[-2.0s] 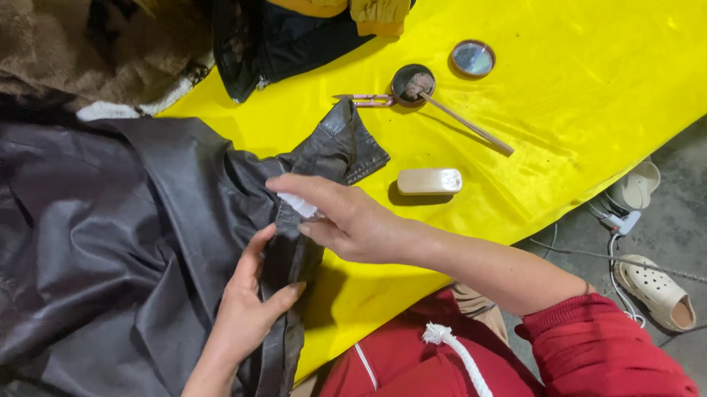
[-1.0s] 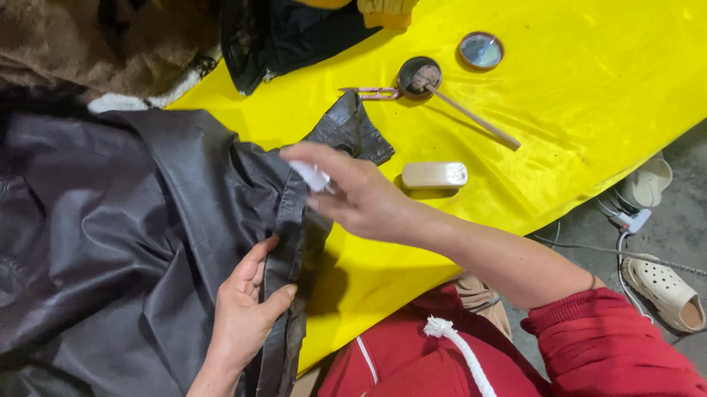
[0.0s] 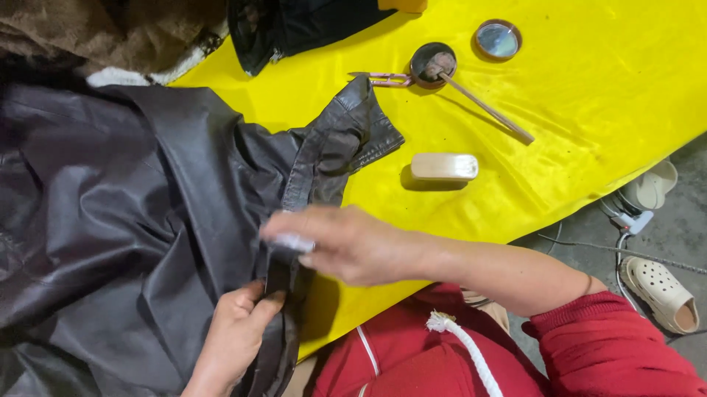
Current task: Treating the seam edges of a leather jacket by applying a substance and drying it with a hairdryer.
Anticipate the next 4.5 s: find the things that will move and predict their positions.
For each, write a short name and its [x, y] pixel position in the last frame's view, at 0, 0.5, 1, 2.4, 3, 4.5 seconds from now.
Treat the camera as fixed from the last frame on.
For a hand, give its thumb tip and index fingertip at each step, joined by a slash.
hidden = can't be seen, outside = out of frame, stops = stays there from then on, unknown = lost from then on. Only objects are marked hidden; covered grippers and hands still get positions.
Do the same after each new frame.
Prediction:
small clear spray bottle with white top: [300, 244] [323, 227] [435, 120] [432, 129] stops
left hand: [282, 296]/[285, 308] [283, 293]/[270, 304] [304, 239]/[311, 238] [297, 240]/[292, 237] [298, 243]/[293, 234] [293, 251]/[286, 241]
right hand: [309, 260]/[270, 235] [330, 234]/[289, 215] [439, 136]/[432, 103] [326, 237]/[304, 185] [320, 237]/[310, 184] [308, 218]/[305, 164]

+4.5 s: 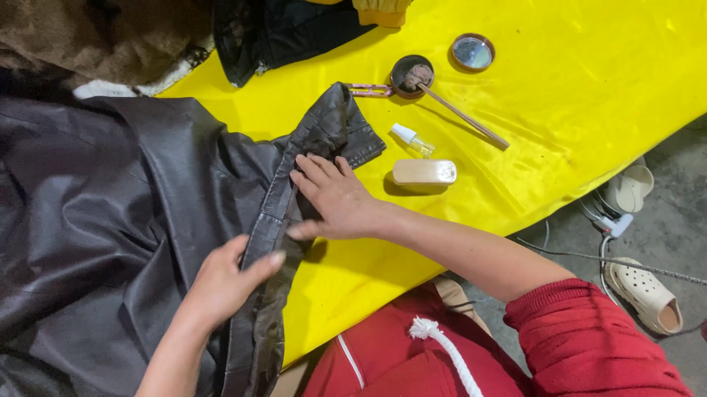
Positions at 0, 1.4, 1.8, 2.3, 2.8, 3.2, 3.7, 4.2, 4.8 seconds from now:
dark leather jacket: [148, 237] [151, 227] [151, 216] [151, 220] [152, 218] [151, 217] [152, 219] [151, 221] [151, 226]
pink-handled thread snips: [366, 89] [291, 218] [293, 221] [304, 216] [289, 234] [282, 203] [281, 210] [283, 212] [295, 198]
left hand: [280, 262]/[273, 253] [274, 240]/[274, 227] [276, 240]/[274, 224] [283, 245]/[279, 228] [288, 246]/[283, 226] [274, 232]/[271, 218] [275, 231]/[271, 212] [282, 235]/[284, 220] [266, 232]/[263, 219]
right hand: [295, 230]/[292, 177] [289, 235]/[263, 211] [290, 232]/[269, 209] [282, 229]/[286, 215] [278, 229]/[281, 218] [283, 209]/[265, 187] [281, 218]/[264, 195] [269, 212]/[280, 206] [287, 200]/[326, 200]

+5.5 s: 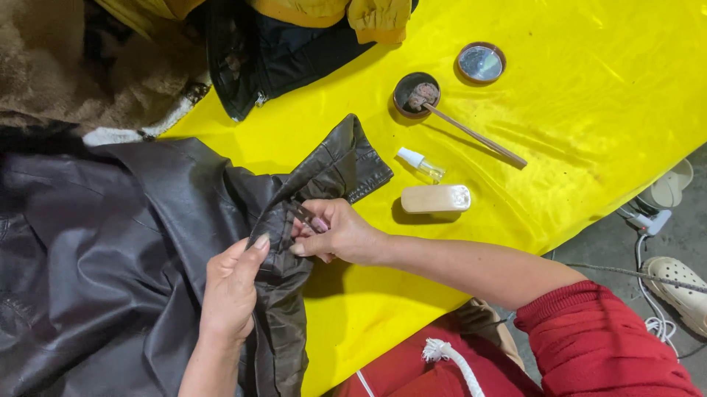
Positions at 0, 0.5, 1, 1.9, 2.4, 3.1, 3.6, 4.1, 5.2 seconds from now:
dark leather jacket: [156, 276] [156, 279] [155, 280] [155, 277] [153, 278] [155, 282] [156, 283] [153, 283] [155, 297]
pink-handled thread snips: [309, 218] [304, 232] [299, 244] [301, 236] [310, 205] [295, 264] [305, 235] [311, 189] [307, 234]
left hand: [267, 241]/[285, 239] [239, 233]/[250, 230] [276, 261]/[270, 240] [302, 278]/[297, 254] [296, 281]/[288, 260] [292, 288]/[259, 233] [297, 280]/[268, 210] [267, 276]/[228, 205] [266, 304]/[253, 274]
right hand: [290, 247]/[292, 235] [304, 261]/[302, 247] [293, 259]/[273, 236] [287, 261]/[299, 239] [293, 226]/[294, 207] [299, 273]/[281, 258] [288, 257]/[285, 232] [293, 214]/[284, 188] [295, 255]/[269, 226]

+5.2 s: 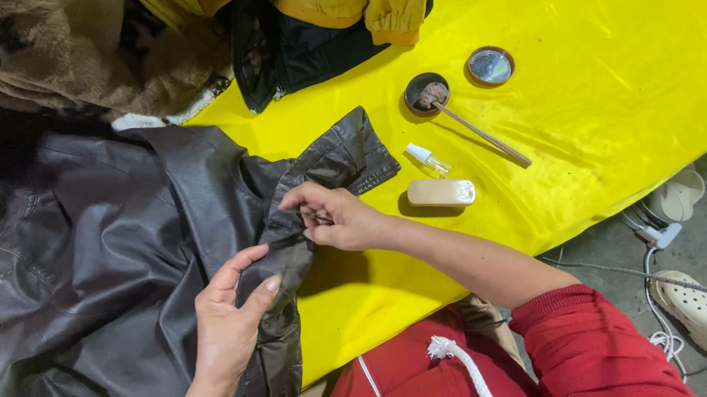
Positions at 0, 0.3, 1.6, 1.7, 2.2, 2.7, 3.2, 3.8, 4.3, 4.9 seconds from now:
pink-handled thread snips: [317, 216] [295, 256] [311, 234] [303, 243] [306, 263] [306, 243] [300, 258] [295, 272] [303, 258] [301, 247]
left hand: [275, 279]/[264, 251] [283, 287]/[263, 251] [292, 291]/[269, 245] [293, 291]/[269, 244] [273, 311]/[262, 239] [265, 292]/[273, 269] [289, 295]/[275, 262] [288, 296]/[269, 255] [293, 296]/[269, 251] [299, 298]/[268, 248]
right hand: [305, 235]/[282, 206] [297, 264]/[270, 243] [288, 245]/[291, 224] [284, 257]/[288, 226] [286, 288]/[297, 261] [296, 277]/[295, 252] [298, 282]/[283, 252] [296, 288]/[276, 266] [291, 283]/[276, 260] [286, 259]/[284, 244]

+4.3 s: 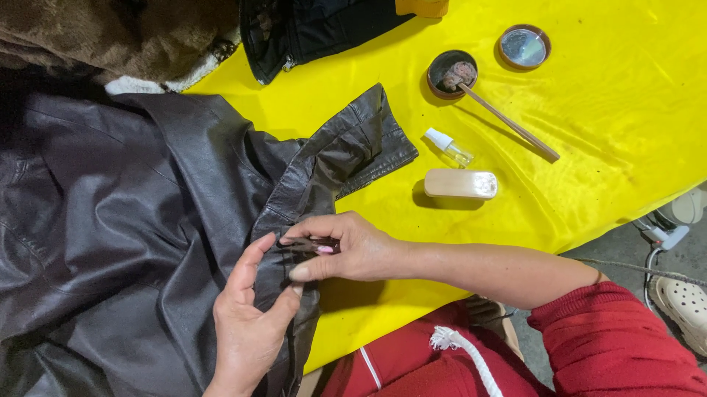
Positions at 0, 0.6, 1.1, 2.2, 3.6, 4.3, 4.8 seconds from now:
pink-handled thread snips: [310, 248] [309, 235] [310, 269] [294, 281] [326, 165] [299, 129] [323, 193]
left hand: [297, 286]/[274, 238] [304, 289]/[273, 234] [280, 301]/[259, 231] [285, 288]/[269, 246] [264, 313]/[223, 260] [300, 265]/[290, 264] [300, 265]/[286, 265]
right hand: [297, 274]/[281, 248] [291, 247]/[290, 231] [292, 295]/[301, 288] [300, 290]/[278, 271] [307, 174]/[308, 127] [300, 144]/[290, 118] [320, 211]/[309, 165]

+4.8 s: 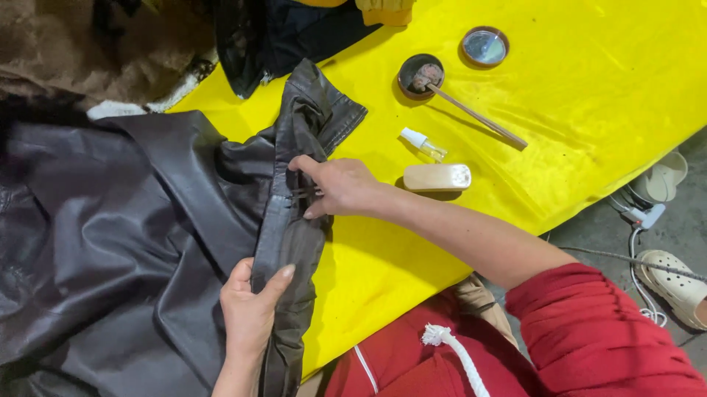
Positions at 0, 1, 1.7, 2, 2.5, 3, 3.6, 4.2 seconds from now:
pink-handled thread snips: [307, 194] [310, 199] [322, 138] [290, 186] [368, 83] [379, 97] stops
left hand: [290, 268]/[276, 269] [274, 265]/[272, 268] [290, 272]/[277, 268] [288, 272]/[275, 271] [278, 264]/[282, 267] [277, 268]/[276, 270] [290, 278]/[269, 264] [288, 287]/[277, 259]
right hand: [307, 214]/[292, 170] [319, 200]/[306, 196] [302, 166]/[290, 154] [280, 204]/[272, 193] [369, 100]/[363, 74] [302, 277]/[276, 220] [274, 235]/[277, 169] [326, 252]/[300, 255]

